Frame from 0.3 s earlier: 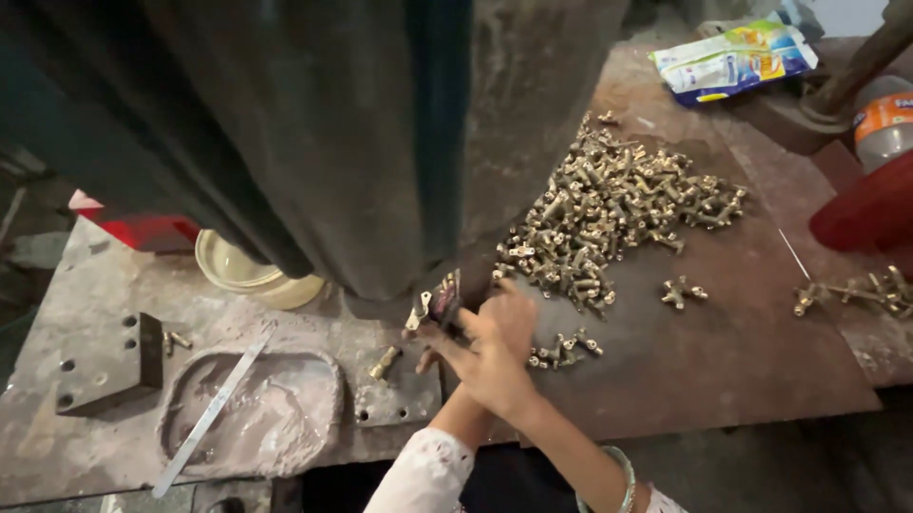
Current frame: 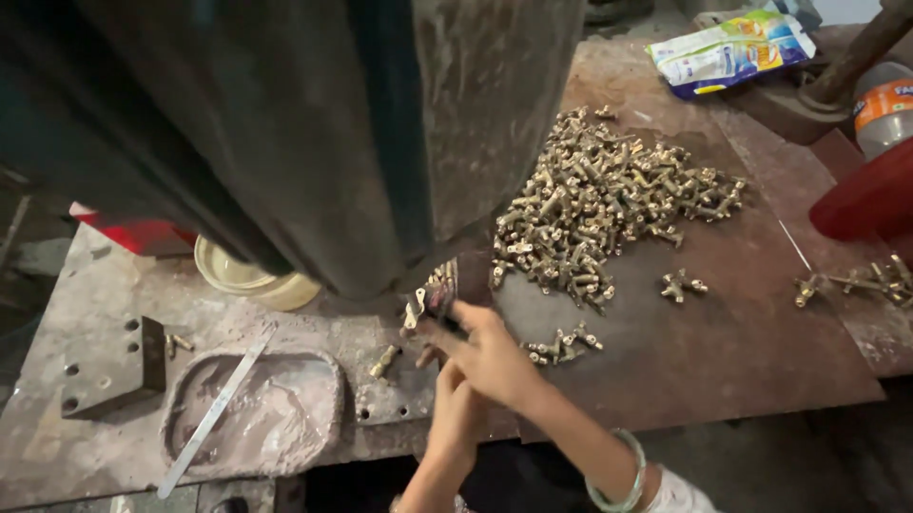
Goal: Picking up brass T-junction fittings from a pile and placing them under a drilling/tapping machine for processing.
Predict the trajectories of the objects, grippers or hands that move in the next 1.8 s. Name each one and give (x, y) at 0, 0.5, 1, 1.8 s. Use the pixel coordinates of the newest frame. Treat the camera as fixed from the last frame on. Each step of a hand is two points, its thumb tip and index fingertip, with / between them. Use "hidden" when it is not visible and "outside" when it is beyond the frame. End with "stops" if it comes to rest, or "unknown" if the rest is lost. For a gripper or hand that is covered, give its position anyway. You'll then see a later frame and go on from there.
brass T-junction fitting: hidden hidden (399, 386) (384, 407)
left hand: (488, 364)/(493, 352) (426, 460)/(433, 403) (462, 382)/(458, 363) (295, 450)/(298, 435)

